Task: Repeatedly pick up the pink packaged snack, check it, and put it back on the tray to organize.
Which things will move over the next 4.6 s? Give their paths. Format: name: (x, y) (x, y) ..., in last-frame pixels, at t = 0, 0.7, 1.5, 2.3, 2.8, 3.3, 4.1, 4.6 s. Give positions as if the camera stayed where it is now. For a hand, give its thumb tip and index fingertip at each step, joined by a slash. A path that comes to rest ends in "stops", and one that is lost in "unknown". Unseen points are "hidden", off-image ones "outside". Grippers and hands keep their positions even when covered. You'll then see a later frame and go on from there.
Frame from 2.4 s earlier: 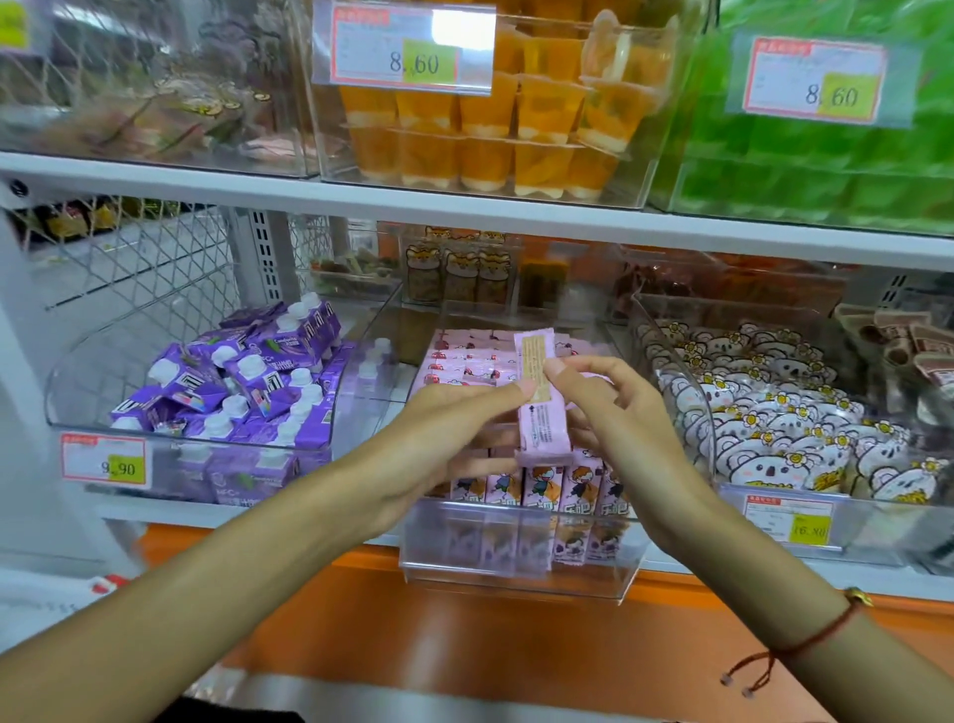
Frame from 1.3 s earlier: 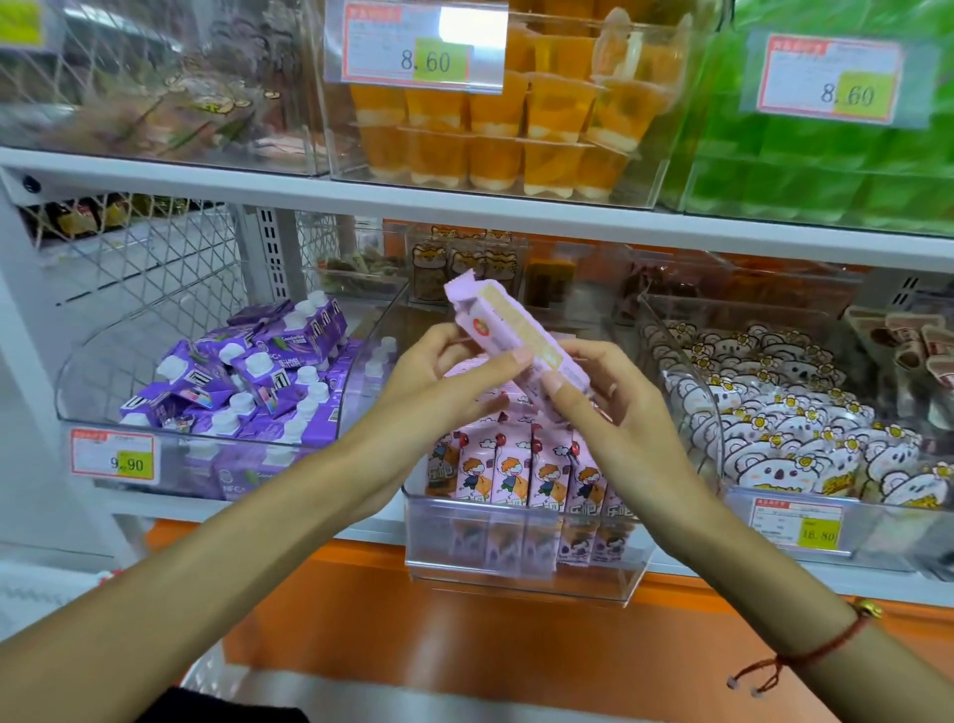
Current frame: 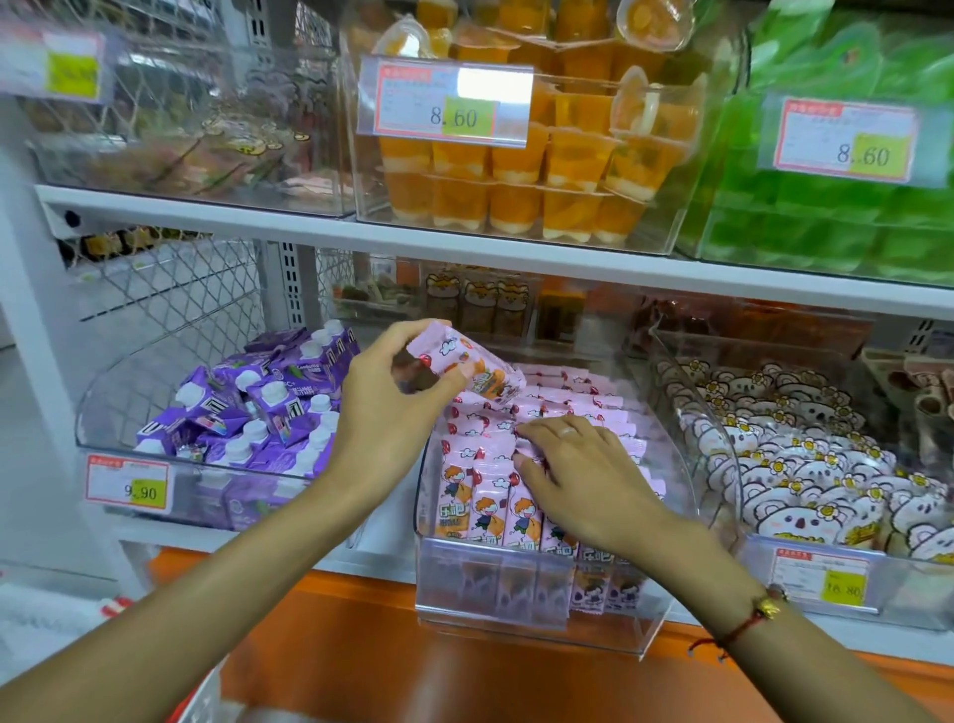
pink cartoon snack pack: (467, 364) (529, 394) hidden hidden hidden hidden hidden hidden
pink cartoon snack pack: hidden hidden hidden (472, 375) (545, 410) (541, 385) (535, 435) (541, 416)
left hand: (469, 365)/(453, 324) (546, 395)/(548, 363) (539, 423)/(535, 421) (443, 319)/(441, 328) (492, 398)/(499, 364) (525, 431)/(516, 389) (528, 412)/(548, 437) (537, 447)/(546, 392)
right hand: (514, 448)/(513, 413) (525, 474)/(515, 447) (532, 478)/(519, 431) (530, 466)/(535, 413) (526, 411)/(518, 405) (548, 392)/(528, 368) (547, 402)/(549, 383) (536, 446)/(549, 385)

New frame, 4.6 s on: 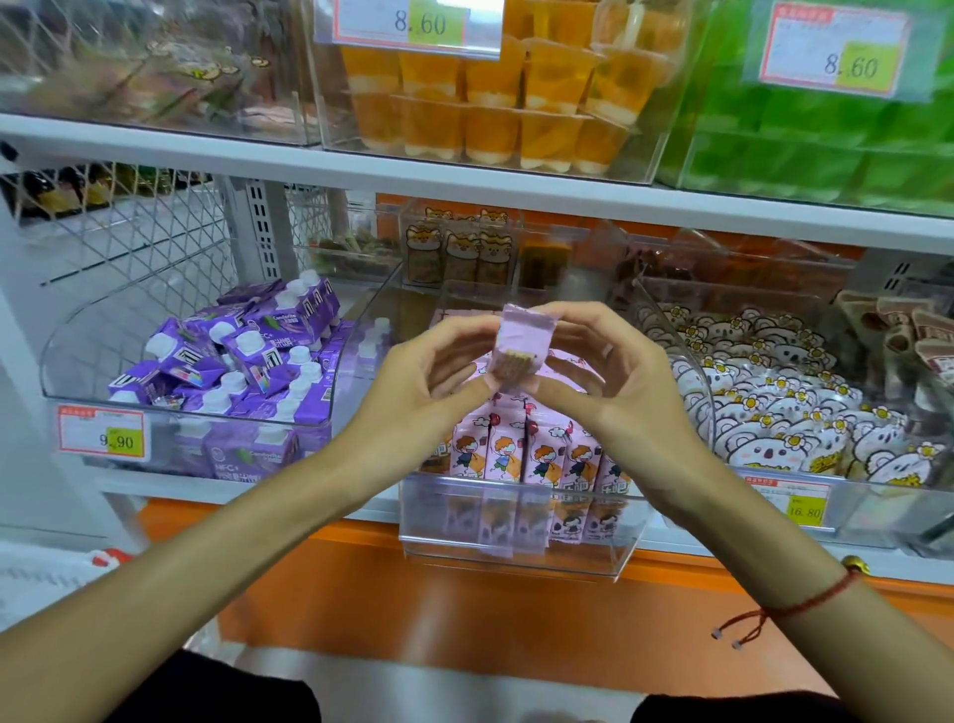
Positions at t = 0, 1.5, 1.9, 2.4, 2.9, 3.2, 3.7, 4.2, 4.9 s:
pink cartoon snack pack: (519, 349) (455, 282) (468, 303) (504, 365) hidden hidden hidden hidden hidden
pink cartoon snack pack: hidden hidden hidden hidden hidden (509, 404) (466, 333) (527, 367) (526, 364)
left hand: (515, 379)/(524, 326) (469, 310)/(450, 253) (474, 313)/(458, 279) (522, 374)/(526, 334) (525, 356)/(532, 350) (520, 392)/(519, 388) (438, 270)/(450, 274) (500, 350)/(506, 328) (506, 387)/(524, 338)
right hand: (513, 379)/(526, 316) (545, 343)/(531, 320) (487, 433)/(495, 380) (503, 452)/(498, 386) (507, 443)/(504, 373) (511, 440)/(507, 403) (541, 365)/(519, 360) (523, 347)/(523, 345) (553, 335)/(547, 328)

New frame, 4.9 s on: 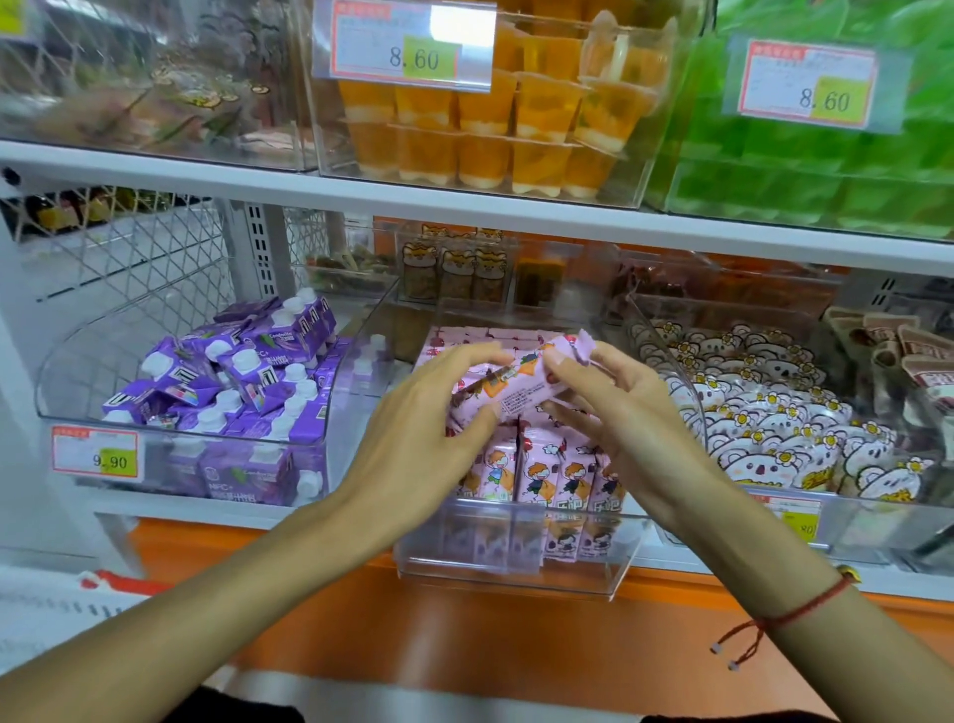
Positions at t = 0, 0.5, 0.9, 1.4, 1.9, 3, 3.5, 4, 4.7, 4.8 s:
pink cartoon snack pack: (519, 383) (531, 380) (527, 366) (522, 340) (524, 385) (480, 367) (511, 388) hidden hidden hidden
pink cartoon snack pack: (498, 476) (498, 476) (498, 476) (498, 476) (498, 476) (498, 476) (498, 476) (504, 474) (505, 410) (502, 379)
left hand: (499, 406)/(516, 358) (512, 403)/(525, 364) (522, 409)/(519, 356) (509, 376)/(491, 309) (507, 365)/(519, 369) (475, 359)/(477, 304) (520, 379)/(537, 335) (511, 402)/(521, 397) (514, 379)/(505, 347) (499, 347)/(488, 314)
right hand: (545, 355)/(539, 347) (560, 342)/(538, 340) (527, 383)/(533, 335) (537, 358)/(536, 297) (536, 358)/(522, 356) (496, 440)/(492, 415) (505, 473)/(502, 434) (505, 459)/(500, 419) (530, 389)/(520, 383) (531, 356)/(510, 357)

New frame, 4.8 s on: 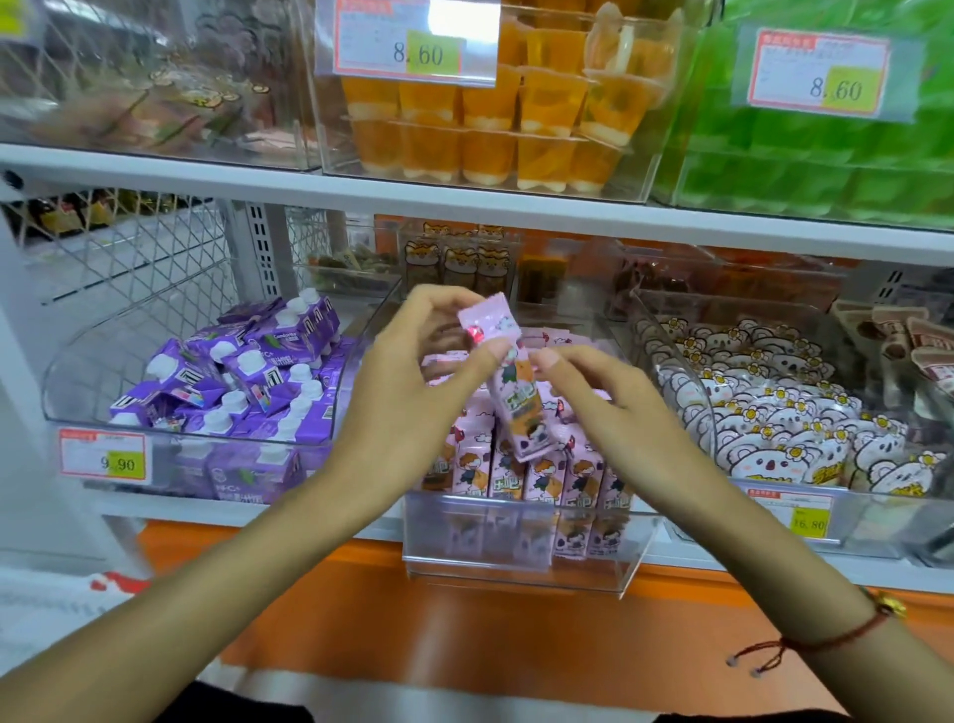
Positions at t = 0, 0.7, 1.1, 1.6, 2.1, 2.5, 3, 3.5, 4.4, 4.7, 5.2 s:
pink cartoon snack pack: (511, 377) (532, 369) (524, 377) (525, 365) (530, 355) (539, 407) (518, 347) (516, 352) (509, 470) stops
left hand: (507, 345)/(496, 311) (545, 418)/(521, 359) (521, 396)/(518, 352) (508, 395)/(512, 356) (515, 380)/(507, 335) (538, 368)/(530, 377) (524, 358)/(517, 318) (511, 343)/(508, 310) (524, 462)/(533, 408) (522, 469)/(534, 414) (437, 411)/(427, 355)
right hand: (539, 353)/(517, 355) (523, 379)/(534, 375) (549, 359)/(543, 338) (533, 381)/(540, 329) (551, 359)/(556, 307) (552, 358)/(543, 366) (528, 406)/(532, 306) (522, 401)/(520, 336) (535, 449)/(524, 400) (535, 454)/(532, 412) (540, 335)/(539, 326)

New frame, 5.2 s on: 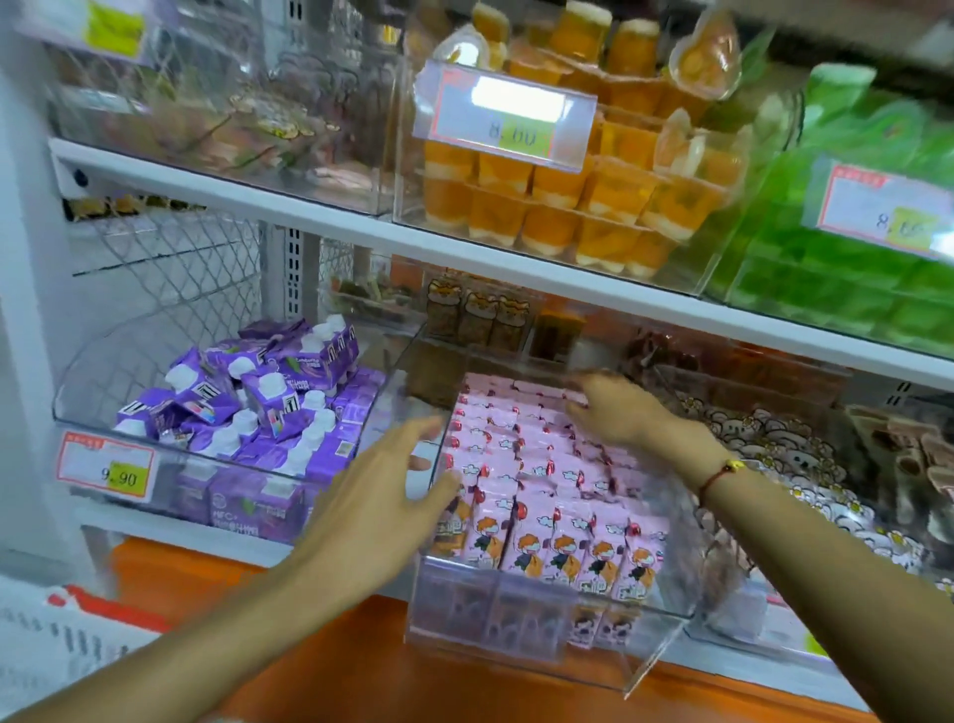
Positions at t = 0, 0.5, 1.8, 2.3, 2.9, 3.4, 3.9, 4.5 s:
pink cartoon snack pack: hidden (560, 392) (573, 444) (557, 442) (560, 427) (549, 412) (544, 435) (510, 385)
left hand: (464, 470)/(460, 409) (463, 480)/(457, 443) (578, 493)/(571, 421) (565, 484)/(561, 419) (546, 471)/(564, 416) (540, 429)/(546, 378) (538, 425)/(536, 415) (501, 380)/(497, 356)
right hand: (565, 400)/(562, 389) (548, 391)/(550, 389) (639, 399)/(611, 401) (556, 448)/(579, 425) (562, 464)/(580, 433) (576, 441)/(563, 404) (567, 447)/(552, 423) (553, 483)/(574, 411)

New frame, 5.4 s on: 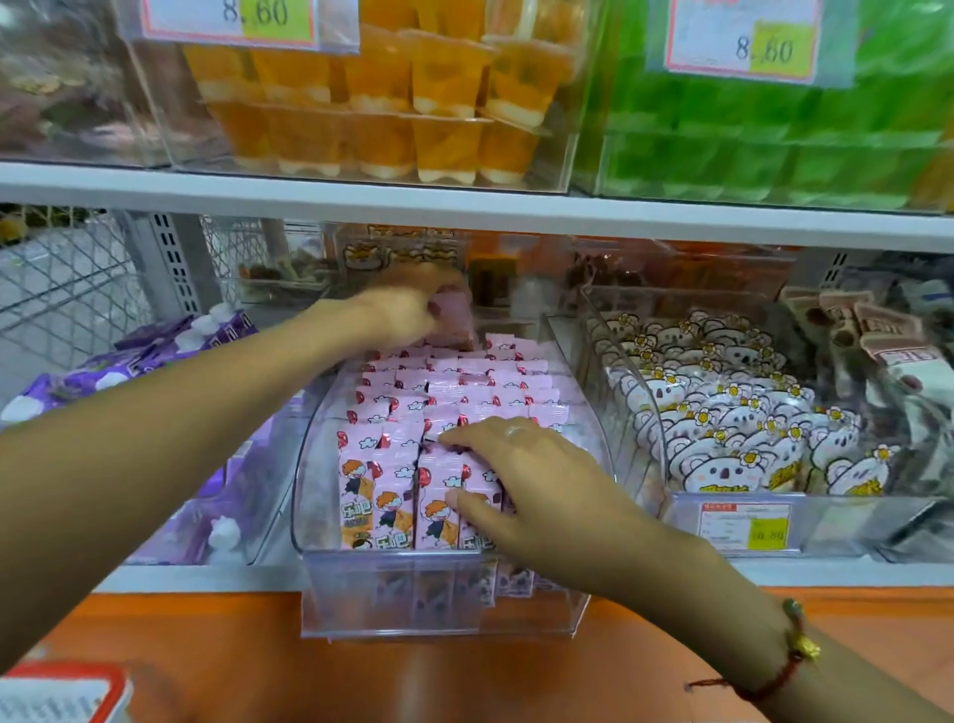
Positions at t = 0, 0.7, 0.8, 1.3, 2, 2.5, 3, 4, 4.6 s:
pink cartoon snack pack: hidden hidden hidden (456, 308) (442, 404) (449, 376) (443, 376) (451, 409) (431, 369)
left hand: (453, 323)/(464, 293) (481, 344)/(477, 342) (483, 348)/(477, 347) (434, 256)/(434, 262) (390, 388)/(405, 347) (448, 415)/(430, 361) (455, 409)/(430, 352) (430, 380)/(444, 375) (406, 350)/(425, 359)
right hand: (436, 482)/(426, 419) (502, 473)/(489, 456) (493, 468)/(480, 451) (485, 465)/(474, 433) (434, 377)/(440, 363) (473, 363)/(439, 357) (462, 372)/(463, 354) (467, 374)/(465, 355) (436, 412)/(441, 339)

